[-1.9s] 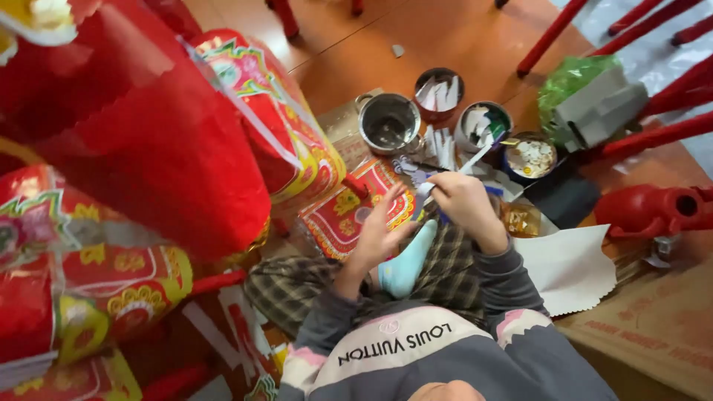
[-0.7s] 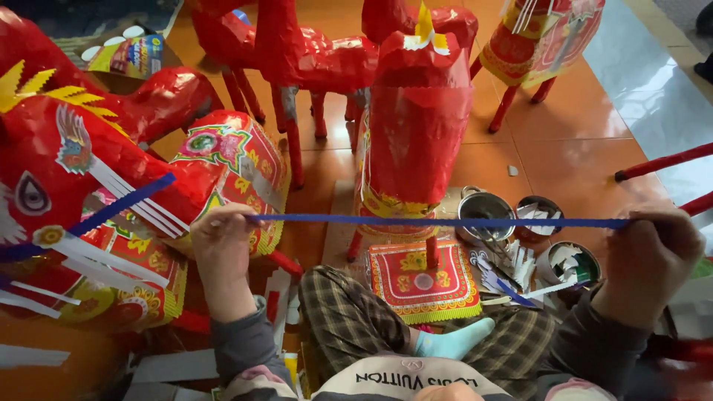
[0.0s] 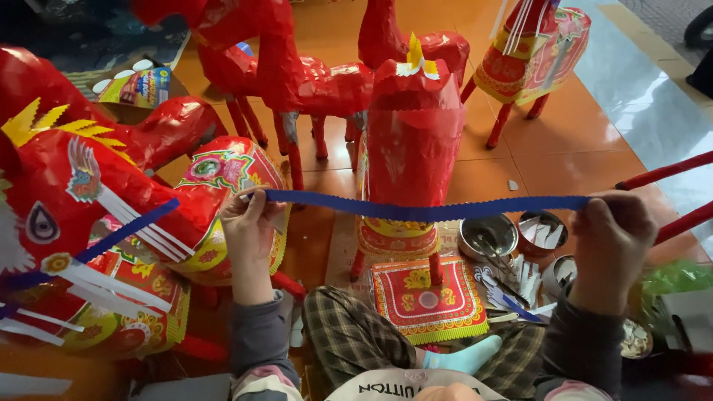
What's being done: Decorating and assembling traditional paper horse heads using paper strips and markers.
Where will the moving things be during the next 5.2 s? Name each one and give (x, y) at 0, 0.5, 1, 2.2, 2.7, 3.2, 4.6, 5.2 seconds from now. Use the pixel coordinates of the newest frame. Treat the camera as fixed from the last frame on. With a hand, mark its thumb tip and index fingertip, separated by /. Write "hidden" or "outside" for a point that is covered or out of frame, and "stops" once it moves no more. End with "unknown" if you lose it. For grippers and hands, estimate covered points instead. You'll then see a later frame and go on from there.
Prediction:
long blue paper strip: (421, 214) (410, 225) (399, 225) (405, 225) (399, 228) stops
left hand: (260, 191)/(262, 191) (352, 166)/(351, 165) (389, 157)/(390, 153) (381, 164)/(392, 153) (353, 174)/(361, 162) (306, 220)/(315, 215) (241, 280)/(246, 280) (248, 300)/(245, 300)
right hand: (588, 203)/(588, 207) (478, 169)/(478, 169) (436, 156)/(436, 159) (453, 179)/(431, 158) (475, 184)/(460, 178) unknown

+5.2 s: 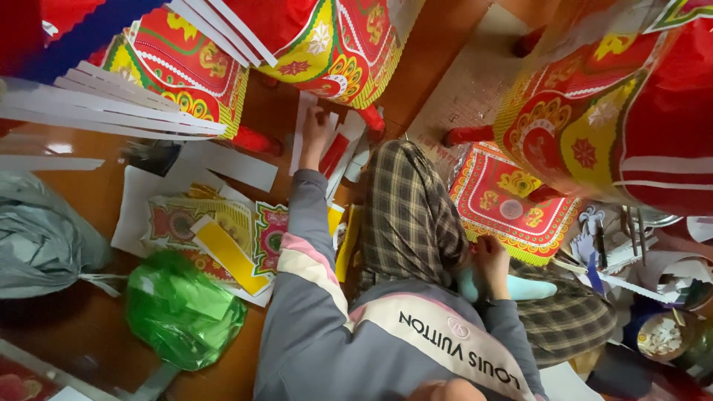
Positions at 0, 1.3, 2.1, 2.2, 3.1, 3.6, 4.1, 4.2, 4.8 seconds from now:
white fringed paper tassel: hidden (505, 224) (490, 232) (494, 232) (561, 235) (554, 235) (544, 201) (547, 188) (689, 221)
white fringed paper tassel: hidden (569, 255) hidden hidden outside (698, 331) outside outside outside
left hand: (326, 116)/(322, 111) (539, 243)/(540, 229) (586, 260)/(588, 251) (589, 261)/(593, 253) (653, 294)/(656, 269) (649, 292)/(658, 272) (650, 293)/(668, 270) (692, 307)/outside outside
right hand: (480, 240)/(478, 239) (600, 259)/(609, 257) (651, 166)/(650, 163) (652, 167)/(651, 162) outside outside outside outside outside

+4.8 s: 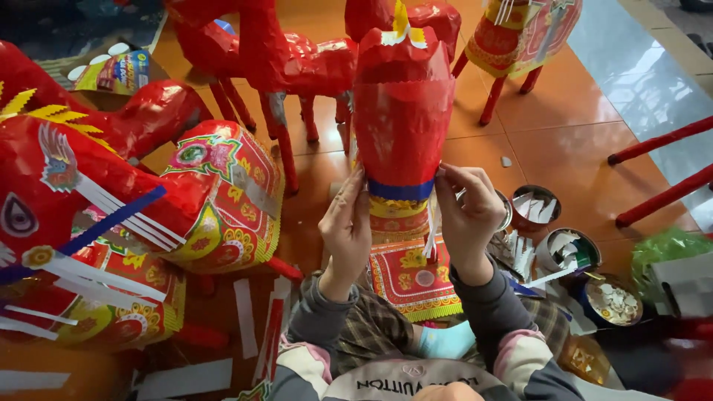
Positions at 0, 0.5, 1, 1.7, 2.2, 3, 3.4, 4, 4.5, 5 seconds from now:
white fringed paper tassel: (363, 192) (363, 193) (371, 222) (368, 231) stops
white fringed paper tassel: (431, 223) (430, 223) (444, 209) (439, 203) (417, 220) stops
paper eye cutout: hidden hidden hidden hidden hidden hidden (450, 265) (399, 260) (339, 242) (353, 163)
paper eye cutout: hidden hidden hidden hidden hidden hidden (454, 264) (409, 260) (450, 234) (452, 151)
left hand: (364, 193)/(362, 173) (369, 199)/(370, 172) (369, 203)/(371, 178) (362, 207)/(361, 181) (376, 262)/(367, 257) (411, 299)/(409, 300) (447, 268)/(444, 258) (408, 261)/(404, 256) (341, 238)/(338, 234) (350, 157)/(346, 152)
right hand: (435, 171)/(440, 163) (445, 175)/(444, 163) (462, 185)/(452, 175) (458, 186)/(446, 175) (449, 268)/(451, 266) (500, 248)/(496, 248) (453, 262)/(456, 263) (407, 262)/(410, 262) (449, 231)/(454, 227) (454, 146)/(458, 148)

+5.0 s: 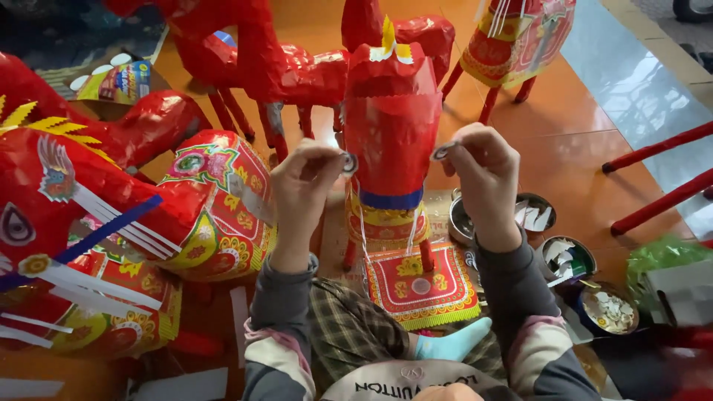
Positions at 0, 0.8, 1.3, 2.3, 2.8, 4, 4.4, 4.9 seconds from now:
paper eye cutout: (348, 163) (357, 142) (355, 137) (359, 142) hidden hidden hidden hidden
paper eye cutout: (443, 151) (431, 140) (429, 138) (413, 159) stops
left hand: (345, 156)/(341, 152) (353, 135)/(350, 132) (353, 145)/(353, 129) (334, 185)/(340, 168) (400, 281)/(400, 274) (456, 341)/(450, 344) stops
right hand: (444, 146)/(448, 148) (435, 138)/(440, 134) (432, 138)/(439, 121) (488, 175)/(483, 164) (451, 314)/(451, 311) (607, 304)/(610, 307) (598, 303)/(600, 307) (615, 303)/(612, 301)

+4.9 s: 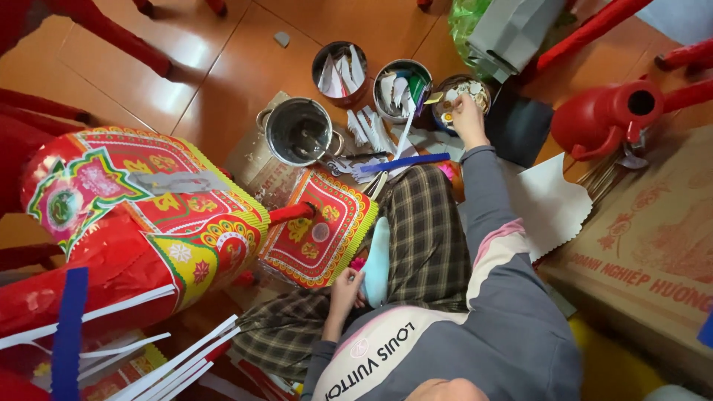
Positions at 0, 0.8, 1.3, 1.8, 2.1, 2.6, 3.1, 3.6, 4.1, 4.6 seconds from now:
small yellow paper flower: hidden hidden (433, 133) (303, 267) (282, 274) (283, 288) (287, 284) (279, 271) (267, 278) (270, 278)
small yellow paper flower: hidden (460, 117) (437, 129) (310, 260) (288, 259) (270, 157) (274, 152) (253, 219) (265, 277) (268, 280)
left hand: (363, 273)/(362, 278) (358, 273)/(357, 278) (356, 271)/(355, 275) (301, 263)/(300, 257) (282, 273)/(283, 269) (282, 286)/(279, 283) (285, 286)/(285, 280) (280, 274)/(274, 266) (266, 282)/(267, 271) (268, 285)/(265, 276)
right hand: (455, 111)/(453, 109) (462, 111)/(458, 108) (436, 136)/(437, 122) (311, 255)/(300, 249) (285, 263)/(278, 264) (267, 155)/(267, 154) (271, 153)/(268, 153) (256, 224)/(250, 221) (271, 284)/(258, 288) (271, 284)/(262, 290)

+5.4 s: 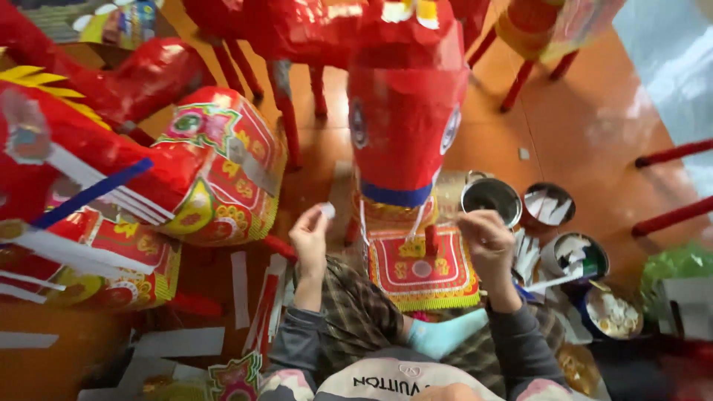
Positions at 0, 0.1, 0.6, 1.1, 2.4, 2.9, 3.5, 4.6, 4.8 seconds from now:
small yellow paper flower: (326, 211) (317, 188) (344, 174) (350, 171) hidden hidden hidden hidden hidden
small yellow paper flower: (451, 216) (468, 199) (439, 178) stops
left hand: (332, 217)/(327, 207) (319, 196)/(313, 185) (350, 192)/(347, 181) (352, 202)/(356, 182) (355, 208)/(360, 175) (348, 227)/(343, 212) (413, 301)/(414, 299) (410, 289)/(412, 288) (409, 290)/(411, 289)
right hand: (461, 226)/(457, 217) (467, 204)/(467, 198) (439, 187)/(440, 189) (448, 186)/(449, 180) (423, 183)/(427, 189) (432, 227)/(435, 236) (519, 277)/(517, 276) (545, 275)/(544, 275) (553, 267)/(549, 272)

